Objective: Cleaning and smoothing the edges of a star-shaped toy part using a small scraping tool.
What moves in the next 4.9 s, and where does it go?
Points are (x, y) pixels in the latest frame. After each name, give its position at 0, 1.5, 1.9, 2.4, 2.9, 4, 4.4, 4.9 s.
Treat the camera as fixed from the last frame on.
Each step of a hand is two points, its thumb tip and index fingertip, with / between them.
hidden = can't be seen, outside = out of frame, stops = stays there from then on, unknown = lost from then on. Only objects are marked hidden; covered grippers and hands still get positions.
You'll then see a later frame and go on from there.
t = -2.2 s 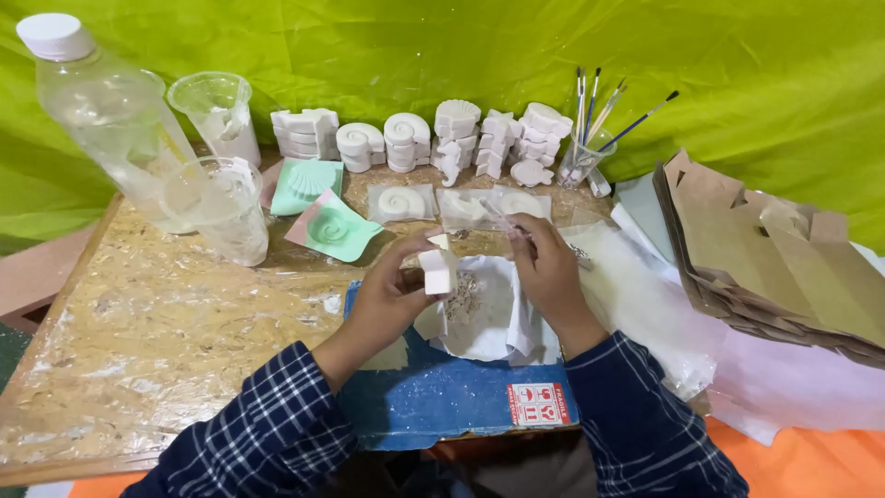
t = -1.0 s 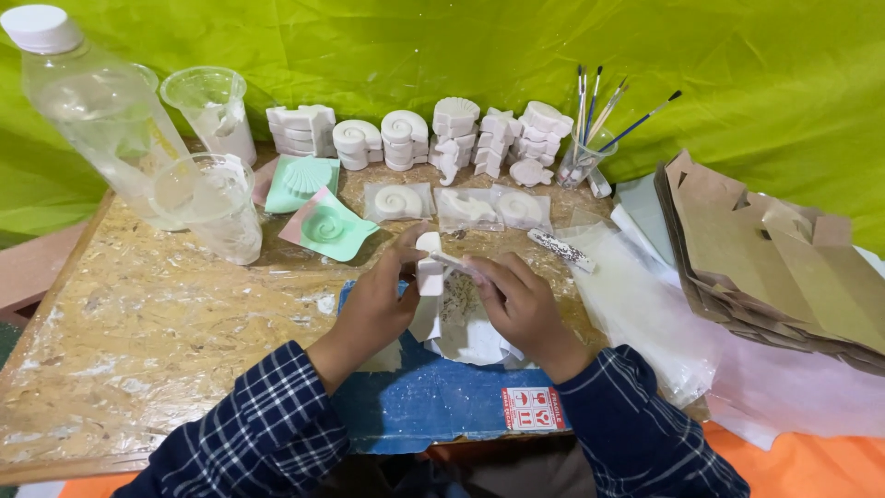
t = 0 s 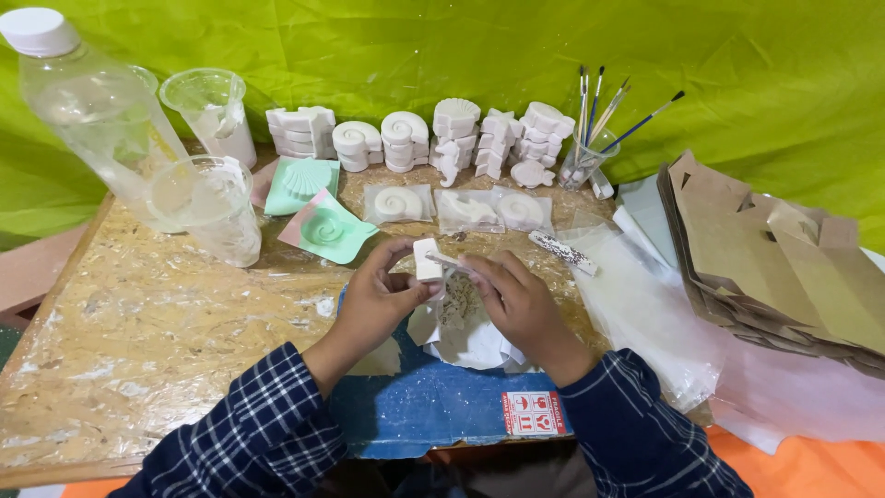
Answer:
white plaster star: (427, 260) (420, 258) (415, 250) (419, 256) (428, 270) (417, 258) (400, 249) (401, 259)
small flat scraping tool: (449, 263) (446, 276) (444, 281) (453, 272) (469, 255) (461, 272) (457, 262) (436, 277)
left hand: (440, 292)/(423, 246) (431, 282)/(403, 243) (424, 272)/(394, 237) (428, 276)/(402, 239) (415, 275)/(423, 244) (402, 258)/(416, 230) (376, 240)/(390, 234) (378, 235)/(402, 234)
right hand: (476, 279)/(462, 260) (470, 291)/(456, 272) (467, 292)/(454, 275) (471, 284)/(459, 265) (480, 276)/(475, 254) (480, 287)/(469, 269) (479, 279)/(471, 260) (469, 285)/(450, 274)

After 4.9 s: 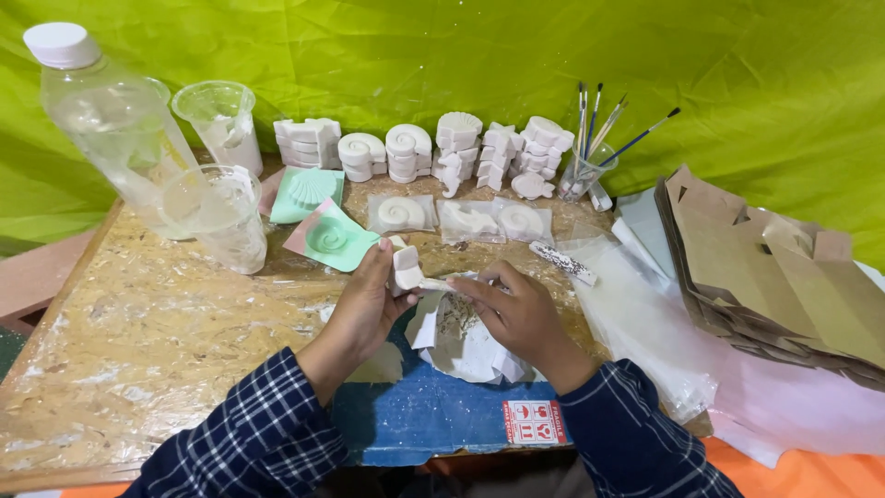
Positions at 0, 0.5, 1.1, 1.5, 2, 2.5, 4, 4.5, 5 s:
white plaster star: (405, 267) (409, 275) (415, 285) (410, 279) (412, 278) (406, 270) (431, 271) stops
small flat scraping tool: (440, 285) (437, 287) (441, 284) (437, 290) (437, 285) (447, 273) (454, 276) (458, 275) (451, 290)
left hand: (384, 243)/(406, 242) (391, 247)/(423, 262) (402, 250)/(426, 284) (395, 245)/(419, 275) (395, 245)/(422, 271) (398, 248)/(410, 258) (448, 297)/(432, 245) (452, 309)/(441, 256) (451, 312)/(437, 260)
right hand: (472, 293)/(453, 282) (471, 296)/(451, 285) (480, 295)/(455, 283) (477, 299)/(448, 289) (480, 297)/(453, 284) (479, 291)/(465, 275) (480, 293)/(466, 273) (482, 290)/(468, 271) (472, 305)/(458, 284)

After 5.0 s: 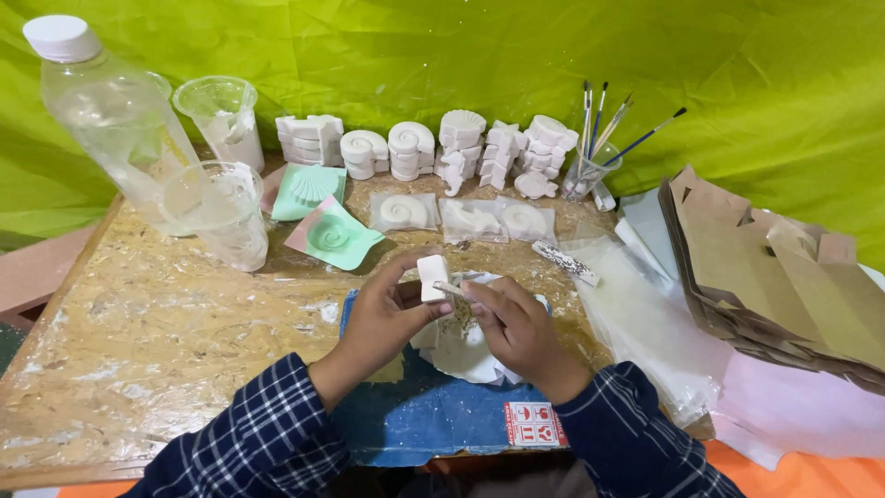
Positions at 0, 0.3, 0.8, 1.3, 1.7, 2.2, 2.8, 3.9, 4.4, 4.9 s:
white plaster star: (433, 277) (430, 277) (432, 276) (426, 272) (422, 265) (423, 264) (421, 268) (416, 274) stops
small flat scraping tool: (454, 290) (451, 293) (462, 285) (461, 272) (453, 286) (455, 286) (476, 256) (448, 288) stops
left hand: (454, 313)/(440, 260) (450, 306)/(432, 260) (441, 293)/(436, 255) (434, 285)/(428, 248) (435, 287)/(418, 249) (433, 282)/(418, 238) (435, 287)/(419, 236) (427, 291)/(417, 261) (425, 297)/(417, 269) (422, 291)/(419, 271)
right hand: (475, 306)/(461, 285) (474, 306)/(458, 286) (475, 301)/(461, 280) (481, 297)/(471, 272) (473, 307)/(462, 285) (476, 302)/(464, 278) (496, 279)/(487, 252) (470, 316)/(455, 289) stops

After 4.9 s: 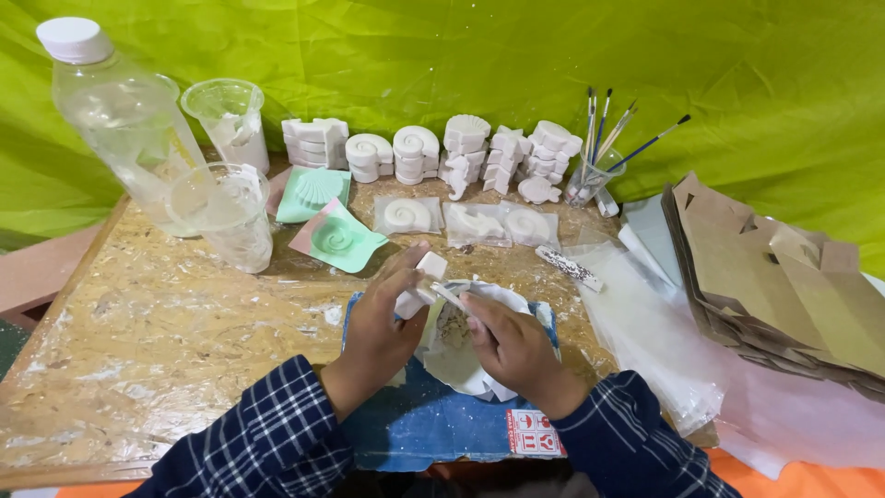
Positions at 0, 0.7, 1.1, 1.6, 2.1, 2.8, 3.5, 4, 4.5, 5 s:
small flat scraping tool: (452, 297) (451, 286) (450, 291) (450, 297) (460, 279) (458, 279) (446, 294) (447, 282) (451, 284) (455, 282)
left hand: (428, 293)/(426, 273) (427, 294)/(425, 276) (429, 291)/(424, 275) (427, 293)/(422, 274) (437, 293)/(424, 259) (425, 287)/(414, 253) (425, 286)/(412, 255) (418, 277)/(417, 251) stops
right hand: (470, 321)/(460, 296) (483, 314)/(467, 290) (477, 319)/(463, 293) (472, 322)/(460, 296) (483, 306)/(473, 280) (480, 306)/(469, 280) (473, 320)/(456, 295) (480, 307)/(462, 285) (484, 306)/(462, 286) (488, 306)/(470, 285)

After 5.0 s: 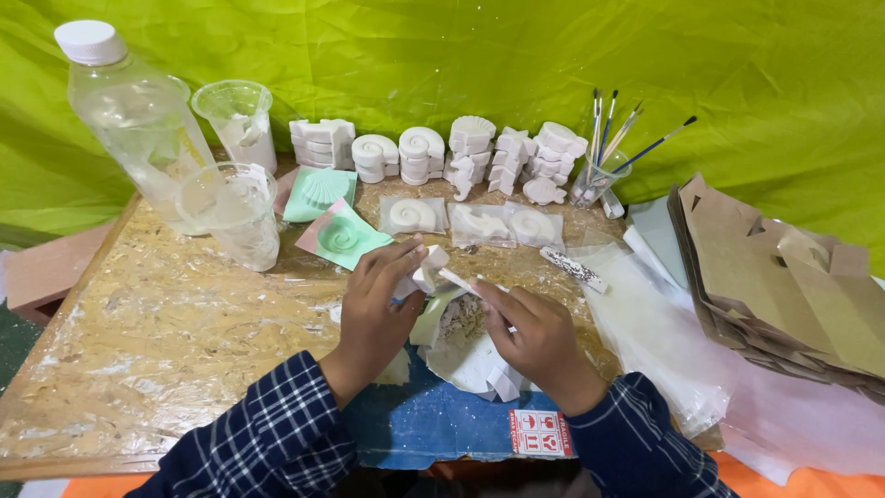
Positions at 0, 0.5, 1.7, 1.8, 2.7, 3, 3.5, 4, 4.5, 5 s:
small flat scraping tool: (458, 281) (450, 282) (466, 285) (466, 285) (455, 280) (452, 286) (462, 288) (454, 299) (463, 301) (456, 306)
left hand: (423, 278)/(424, 252) (428, 280)/(419, 250) (430, 283)/(415, 253) (431, 284)/(414, 254) (439, 289)/(434, 254) (439, 289)/(436, 257) stops
right hand: (491, 305)/(473, 283) (478, 310)/(458, 283) (488, 313)/(476, 284) (486, 312)/(474, 282) (484, 311)/(465, 277) (479, 317)/(457, 283) (488, 314)/(473, 284) (476, 326)/(460, 295) (483, 326)/(467, 292) (476, 331)/(459, 301)

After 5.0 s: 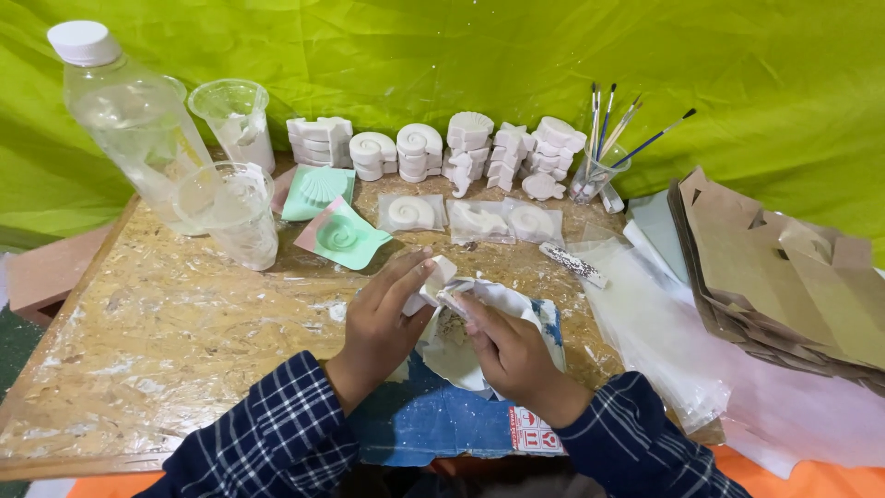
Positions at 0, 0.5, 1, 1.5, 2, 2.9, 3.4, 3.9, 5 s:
small flat scraping tool: (455, 304) (476, 277) (467, 283) (466, 285) (471, 297) (446, 293) (460, 284) (453, 308) (458, 285)
left hand: (442, 287)/(436, 260) (442, 290)/(436, 262) (447, 294)/(443, 263) (447, 293)/(439, 260) (438, 288)/(437, 256) (435, 293)/(423, 261) (433, 287)/(420, 263) (437, 287)/(426, 263) (433, 283)/(418, 267)
right hand: (475, 329)/(458, 299) (491, 306)/(484, 278) (482, 308)/(475, 284) (479, 307)/(468, 285) (485, 318)/(472, 294) (468, 318)/(454, 293) (473, 311)/(466, 281) (472, 334)/(461, 315) (479, 318)/(473, 302)

